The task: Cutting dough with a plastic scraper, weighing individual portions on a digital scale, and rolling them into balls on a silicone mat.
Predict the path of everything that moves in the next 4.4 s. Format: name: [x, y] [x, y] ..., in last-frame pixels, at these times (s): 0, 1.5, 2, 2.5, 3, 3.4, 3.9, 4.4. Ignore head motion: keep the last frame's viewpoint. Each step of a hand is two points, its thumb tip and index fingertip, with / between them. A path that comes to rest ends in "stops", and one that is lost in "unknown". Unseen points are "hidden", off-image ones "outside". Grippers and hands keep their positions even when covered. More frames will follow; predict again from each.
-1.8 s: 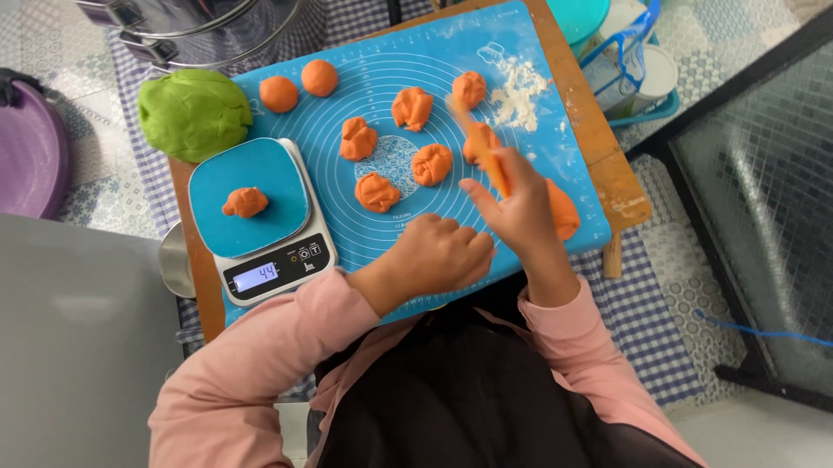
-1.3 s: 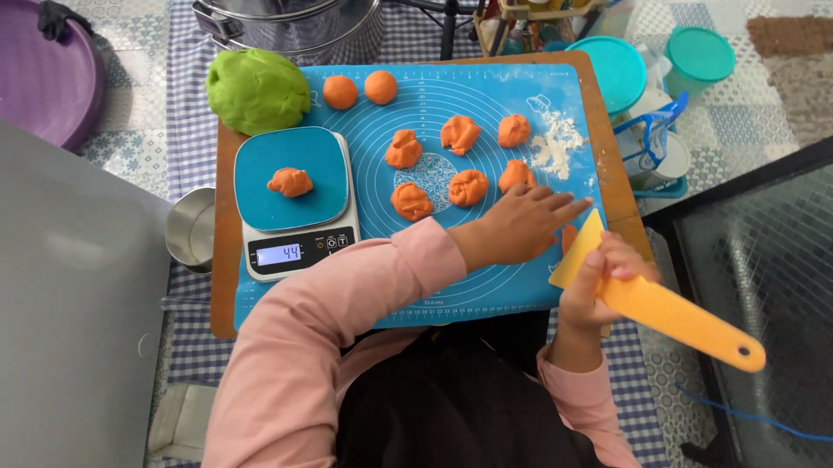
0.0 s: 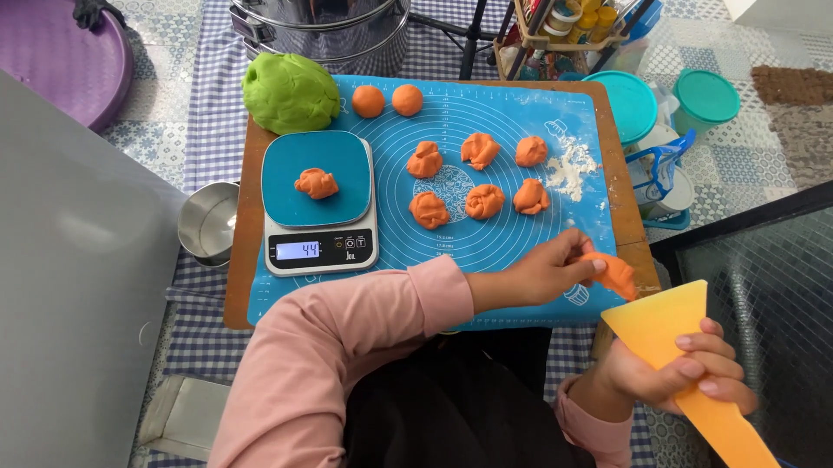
yellow-orange plastic scraper: [690, 377] [621, 225] [628, 249] [603, 221] [611, 224] [614, 224] [613, 227] [619, 232]
orange dough log: [609, 273] [549, 267] [545, 265] [547, 265] [545, 264] hidden hidden hidden
small orange dough bit: hidden hidden hidden hidden hidden [534, 232] [303, 168] [297, 177]
left hand: [602, 262]/[591, 261] [547, 273]/[543, 264] [550, 271]/[542, 269] [550, 272]/[542, 266] [546, 273]/[545, 264] [542, 235]/[542, 220] [300, 165]/[303, 163] [294, 175]/[289, 144]
right hand: [703, 365]/[706, 381] [572, 219]/[587, 228] [573, 234]/[589, 249] [558, 221]/[570, 230] [565, 222]/[580, 231] stops

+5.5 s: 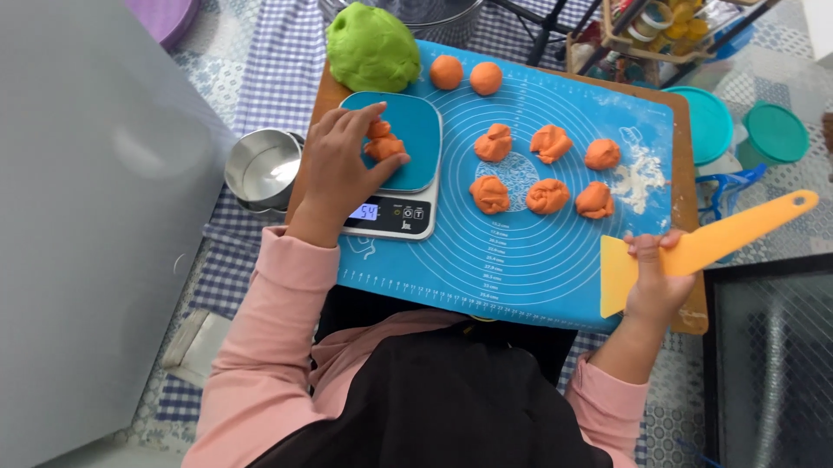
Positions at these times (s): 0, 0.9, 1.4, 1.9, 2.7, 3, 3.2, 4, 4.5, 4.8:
yellow-orange plastic scraper: [696, 248] [713, 335] [726, 331] [700, 256] [686, 237] [696, 241] [718, 263] [696, 253] [699, 260] [700, 261]
small orange dough bit: hidden hidden hidden hidden hidden hidden [615, 268] [386, 120] [387, 129] [387, 129]
left hand: [405, 155]/[384, 107] [533, 238]/[545, 205] [602, 272]/[613, 258] [604, 283]/[610, 257] [604, 278]/[609, 259] [608, 278]/[612, 266] [612, 272]/[616, 261] [388, 120]/[380, 114] [380, 131]/[372, 103] [381, 135]/[372, 103]
right hand: [647, 233]/[661, 244] [653, 285]/[672, 305] [669, 287]/[683, 303] [648, 238]/[661, 251] [639, 225]/[649, 240] [648, 229]/[661, 241] [662, 241]/[676, 256] [640, 244]/[655, 254] [645, 247]/[662, 258] [647, 247]/[662, 258]

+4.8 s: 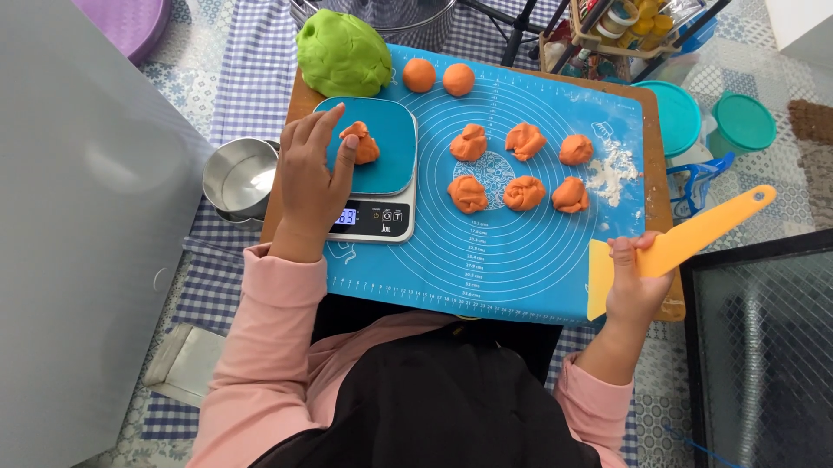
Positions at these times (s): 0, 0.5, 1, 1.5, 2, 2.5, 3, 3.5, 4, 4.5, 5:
left hand: [352, 136]/[343, 105] [346, 136]/[344, 110] [345, 135]/[343, 110] [340, 133]/[341, 112] [340, 134]/[341, 112] [338, 134]/[341, 113] [339, 134]/[341, 113] [338, 134]/[343, 114] [337, 133]/[342, 112] [340, 134]/[343, 113] [362, 133]/[361, 127]

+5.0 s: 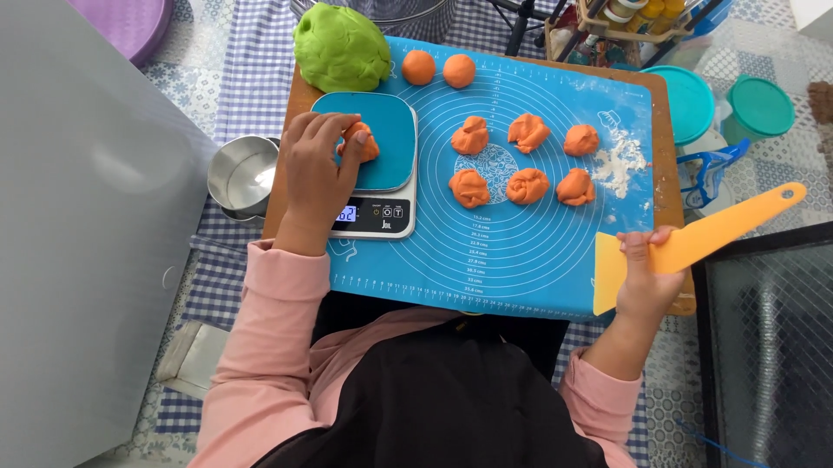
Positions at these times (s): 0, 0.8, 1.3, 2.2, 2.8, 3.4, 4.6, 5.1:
yellow-orange plastic scraper: [690, 243] [689, 242] [702, 255] [657, 220] [638, 217] [639, 222] [660, 228] [661, 229]
small orange dough bit: [357, 129] [376, 132] hidden hidden hidden hidden hidden hidden
small orange dough bit: hidden hidden hidden hidden [426, 127] [354, 133] stops
left hand: [360, 129]/[359, 123] [370, 134]/[360, 131] [595, 257]/[590, 252] [583, 261]/[576, 254] [426, 130]/[423, 125] [361, 132]/[356, 116] [357, 136]/[351, 123] [346, 127]/[347, 131]
right hand: [636, 231]/[651, 237] [635, 231]/[652, 235] [639, 238]/[656, 251] [608, 214]/[620, 223] [589, 216]/[603, 222] [594, 218]/[605, 226] [610, 218]/[621, 230] [611, 222]/[623, 229]

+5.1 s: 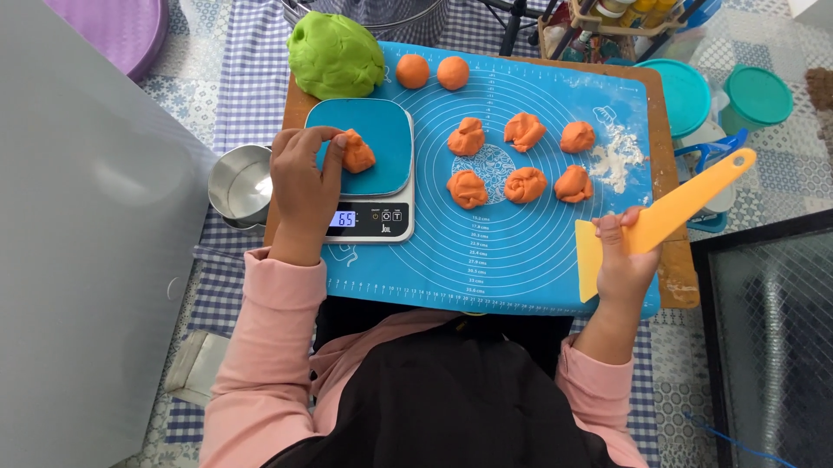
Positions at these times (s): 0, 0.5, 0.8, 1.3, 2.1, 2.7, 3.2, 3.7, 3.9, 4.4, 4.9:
yellow-orange plastic scraper: [659, 221] [659, 220] [657, 219] [697, 295] [618, 219] [632, 222] [632, 226] [634, 227] [638, 228] stops
small orange dough bit: [344, 139] [329, 135] [420, 167] hidden hidden hidden hidden hidden hidden hidden hidden
left hand: [340, 132]/[342, 137] [314, 123]/[323, 127] [410, 162]/[418, 152] [564, 254]/[569, 253] [556, 249]/[563, 236] [556, 224]/[559, 214] [360, 147]/[359, 145] [364, 154]/[362, 137] [339, 147]/[343, 131] [317, 146]/[335, 135] [367, 158]/[349, 132]
right hand: [609, 215]/[621, 223] [608, 216]/[621, 223] [606, 216]/[619, 223] [640, 262]/[652, 277] [574, 217]/[585, 223] [582, 219]/[597, 225] [582, 224]/[596, 227] [584, 223]/[598, 228] stops

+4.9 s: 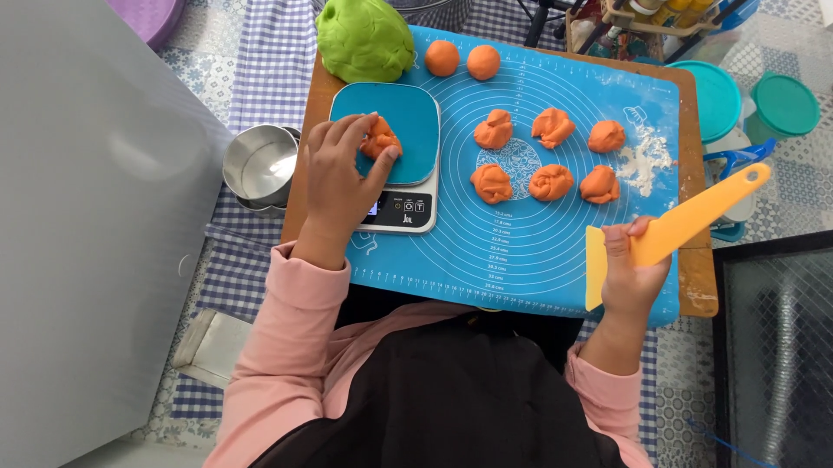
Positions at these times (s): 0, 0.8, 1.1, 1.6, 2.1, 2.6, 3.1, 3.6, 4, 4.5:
yellow-orange plastic scraper: [670, 233] [674, 232] [675, 233] [681, 282] [602, 252] [573, 226] [579, 227] [575, 232] [582, 233] [589, 235]
small orange dough bit: hidden [368, 139] [356, 134] [528, 263] [500, 236] [471, 210] [443, 183] [386, 157] stops
left hand: [395, 145]/[377, 117] [366, 127]/[365, 136] [343, 123]/[351, 128] [528, 266]/[540, 251] [530, 252]/[521, 249] [529, 249]/[518, 247] [434, 185]/[436, 168] [385, 158]/[381, 158] [373, 156]/[373, 145] [346, 154]/[352, 146]
right hand: [614, 224]/[629, 233] [615, 225]/[630, 234] [617, 226]/[633, 233] [598, 258]/[622, 270] [543, 255]/[560, 256] [523, 242]/[537, 245] [526, 247]/[540, 249] [524, 251]/[539, 252] [530, 251]/[544, 251] [537, 249]/[552, 248]

